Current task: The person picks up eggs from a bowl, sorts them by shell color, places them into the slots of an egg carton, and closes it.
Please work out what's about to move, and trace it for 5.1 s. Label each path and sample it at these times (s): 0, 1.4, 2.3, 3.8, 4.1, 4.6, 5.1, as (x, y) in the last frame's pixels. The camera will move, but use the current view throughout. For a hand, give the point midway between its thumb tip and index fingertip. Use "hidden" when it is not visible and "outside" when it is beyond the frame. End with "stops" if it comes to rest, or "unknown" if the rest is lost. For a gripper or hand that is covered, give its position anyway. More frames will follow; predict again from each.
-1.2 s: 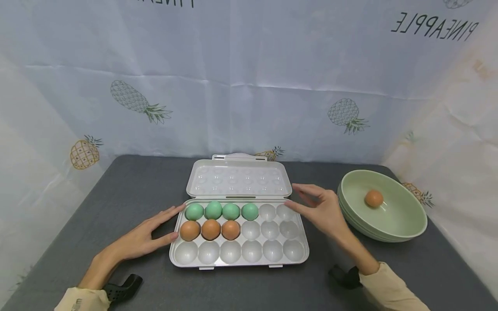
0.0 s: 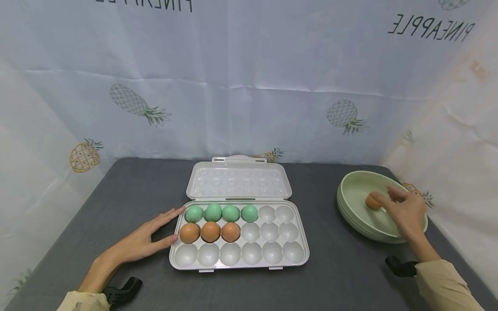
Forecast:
brown egg: (373, 201) (374, 200) (374, 190) (283, 209) (261, 221) (252, 231) (251, 231)
right hand: (384, 191) (379, 196) (378, 188) (281, 212) (259, 224) (249, 233) (247, 235)

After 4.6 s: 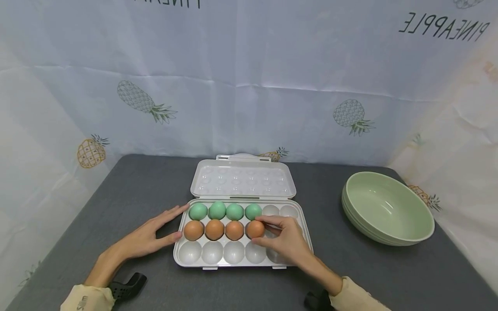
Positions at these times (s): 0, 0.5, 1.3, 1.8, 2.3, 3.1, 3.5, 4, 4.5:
white plastic egg carton with hinged lid: (244, 216) (244, 216) (244, 216) (244, 216) (244, 215) (244, 212) (244, 218) (243, 228) (244, 230)
right hand: (253, 232) (251, 234) (297, 200) (296, 197) (297, 196) (305, 188) (304, 193) (311, 213) (292, 237)

